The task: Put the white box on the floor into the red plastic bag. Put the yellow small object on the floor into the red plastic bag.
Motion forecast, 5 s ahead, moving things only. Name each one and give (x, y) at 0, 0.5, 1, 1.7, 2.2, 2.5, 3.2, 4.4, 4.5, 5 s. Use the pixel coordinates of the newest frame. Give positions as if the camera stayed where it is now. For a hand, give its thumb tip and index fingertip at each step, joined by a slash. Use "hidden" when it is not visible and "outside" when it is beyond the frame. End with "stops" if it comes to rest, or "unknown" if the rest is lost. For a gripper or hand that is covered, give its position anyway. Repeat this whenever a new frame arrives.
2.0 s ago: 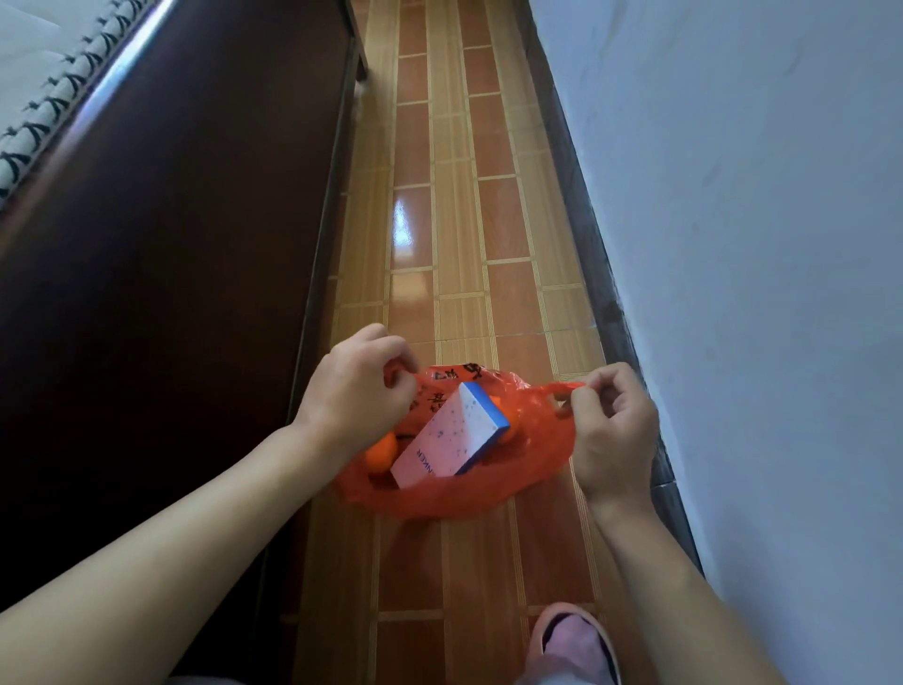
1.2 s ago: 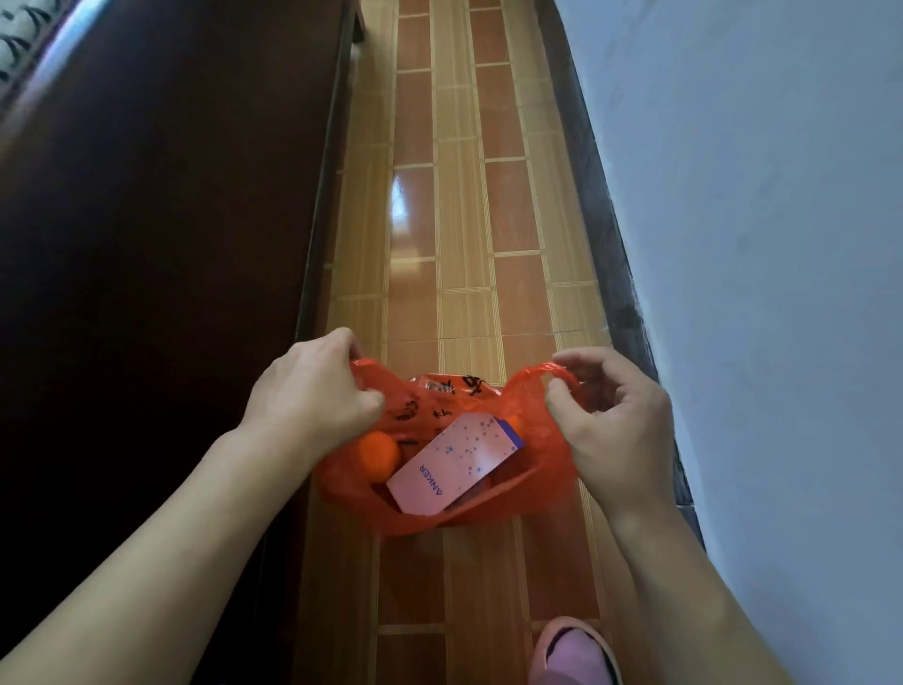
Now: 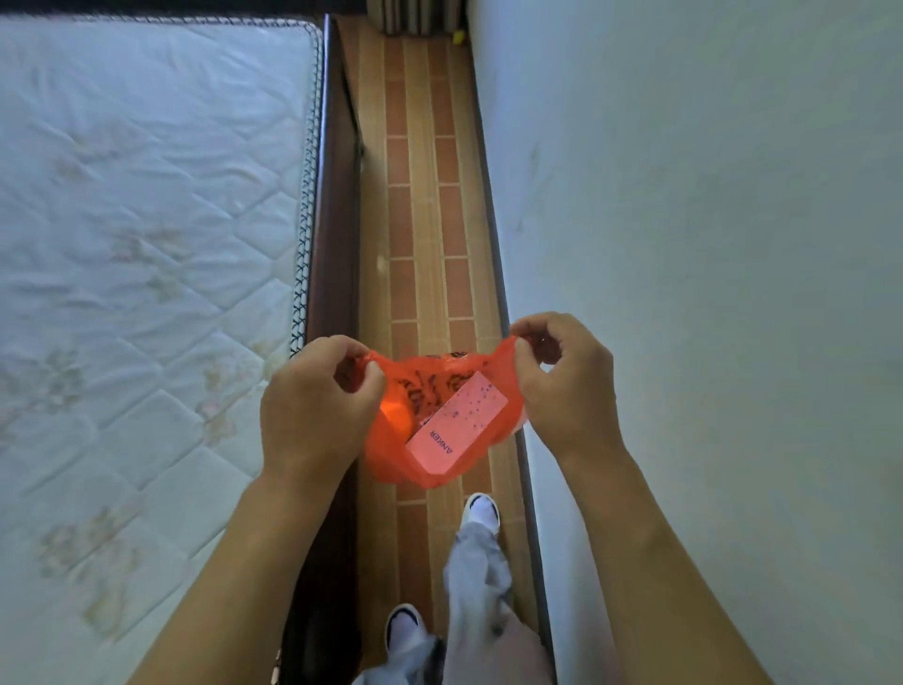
red plastic bag: (440, 418) (482, 328) hidden outside outside outside outside outside outside outside
left hand: (371, 362)/(371, 356) (146, 94)/(130, 49) unknown
right hand: (526, 342)/(514, 333) outside unknown

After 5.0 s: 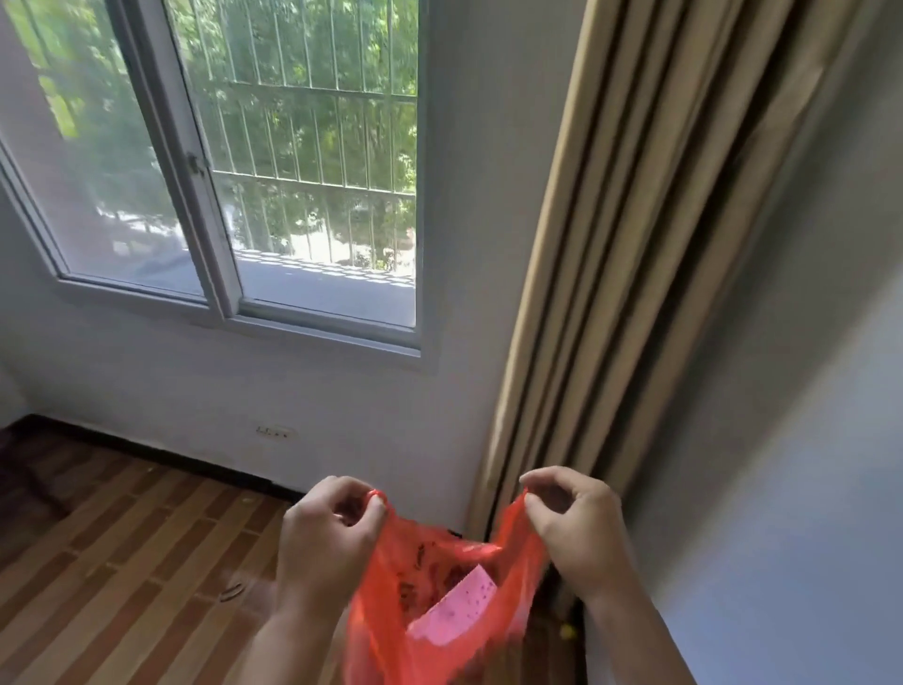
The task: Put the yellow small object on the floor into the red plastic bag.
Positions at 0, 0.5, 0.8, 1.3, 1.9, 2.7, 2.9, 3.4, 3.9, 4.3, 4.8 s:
red plastic bag: (443, 605) (519, 527) (539, 583) (523, 626) (509, 653) outside outside (495, 682) (492, 680) (495, 672) (487, 677)
left hand: (378, 502)/(379, 510) (465, 499)/(472, 499) (497, 533)/(501, 530) (500, 610)/(501, 610) (492, 620)/(492, 622) (479, 658)/(496, 657) (473, 658)/(489, 659) (479, 679)/(490, 651) (475, 661)/(459, 637) (492, 663)/(486, 631) outside/(482, 650)
right hand: (530, 496)/(520, 487) (576, 506)/(569, 496) (595, 561)/(589, 548) (558, 644)/(549, 633) (533, 639)/(530, 635) outside outside outside/(514, 651) outside/(529, 653) (506, 669)/(514, 642) outside/(521, 658)

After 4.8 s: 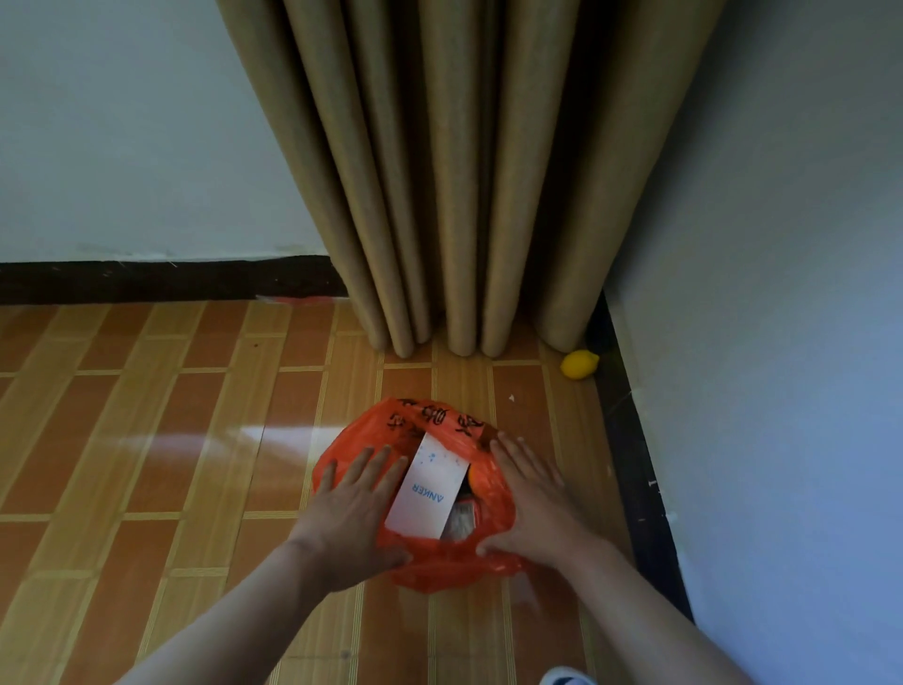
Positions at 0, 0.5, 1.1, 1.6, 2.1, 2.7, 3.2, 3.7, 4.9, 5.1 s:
red plastic bag: (423, 494) (439, 494) (443, 496) (417, 501) (437, 501) (433, 501) (438, 493) (446, 495) (460, 454) (466, 440)
small yellow lemon: (578, 364) hidden hidden (443, 459) (462, 525) (473, 530) (472, 534) (471, 539) hidden hidden
left hand: (418, 549)/(402, 446) (435, 496)/(419, 426) (405, 498)/(388, 436) (370, 498)/(374, 430) (375, 491)/(391, 455) (396, 481)/(391, 463) (411, 414)/(388, 437) (410, 419)/(385, 444) (451, 339)/(437, 357) (436, 355)/(427, 373)
right hand: (472, 546)/(497, 434) (550, 389)/(557, 344) (572, 437)/(554, 408) (440, 473)/(413, 445) (459, 525)/(435, 486) (499, 504)/(488, 470) (467, 404)/(468, 376) (494, 425)/(480, 409) (509, 365)/(498, 353) (530, 366)/(523, 350)

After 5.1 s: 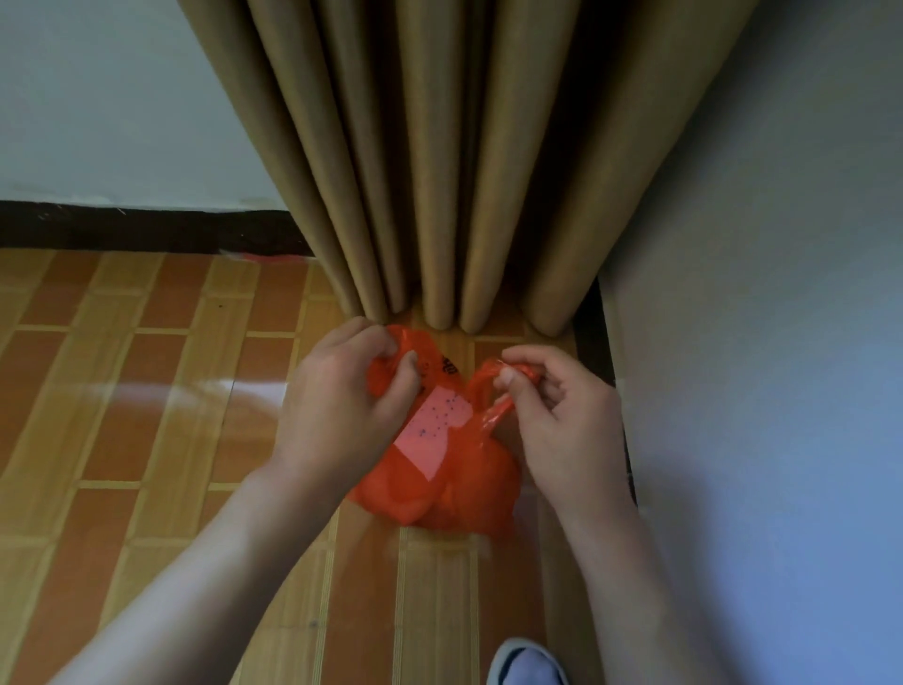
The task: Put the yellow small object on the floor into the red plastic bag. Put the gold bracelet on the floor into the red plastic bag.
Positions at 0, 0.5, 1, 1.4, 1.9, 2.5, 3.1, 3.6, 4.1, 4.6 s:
red plastic bag: (440, 445) (401, 573) hidden hidden hidden hidden hidden hidden hidden hidden
left hand: (411, 351)/(400, 370) (229, 514)/(216, 546) unknown
right hand: (514, 366)/(508, 347) (610, 510)/(573, 475) unknown

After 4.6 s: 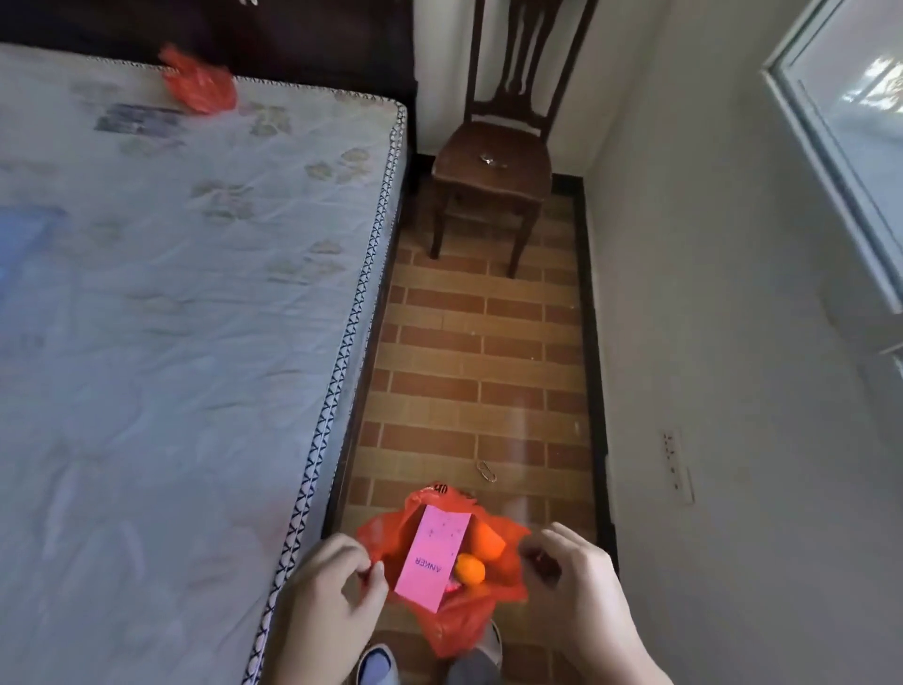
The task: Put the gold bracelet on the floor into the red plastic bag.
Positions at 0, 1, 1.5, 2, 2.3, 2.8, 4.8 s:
red plastic bag: (443, 565) (412, 482) (418, 493) (414, 498) (416, 498) (420, 495) (424, 491)
small yellow lemon: (470, 569) (418, 482) (427, 498) hidden hidden hidden (442, 512)
left hand: (378, 576)/(362, 592) (392, 492)/(385, 497) unknown
right hand: (524, 568)/(519, 567) (447, 486)/(442, 483) (425, 481)/(425, 481) (427, 518)/(420, 506) (432, 530)/(427, 515) (461, 489)/(454, 470) (487, 483)/(494, 465)

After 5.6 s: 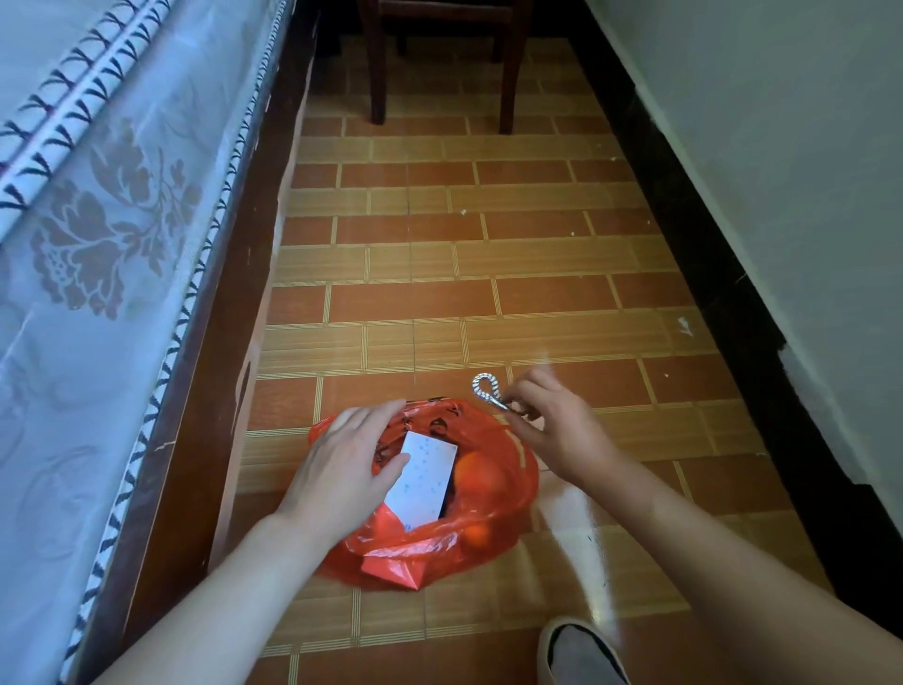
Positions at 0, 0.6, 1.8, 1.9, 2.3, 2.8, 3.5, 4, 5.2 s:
red plastic bag: (423, 491) (413, 496) (418, 494) (418, 494) (417, 490) (401, 468) hidden hidden hidden
gold beaded bracelet: (492, 393) (379, 460) hidden hidden hidden hidden hidden hidden hidden
left hand: (407, 447)/(404, 393) (375, 464)/(376, 432) (382, 503)/(372, 463) (377, 505)/(368, 466) (371, 463)/(369, 454) (368, 440)/(360, 447) unknown
right hand: (506, 414)/(503, 403) (413, 464)/(394, 449) (480, 461)/(491, 419) (483, 461)/(499, 421) (469, 434)/(463, 425) (439, 423)/(431, 415) unknown

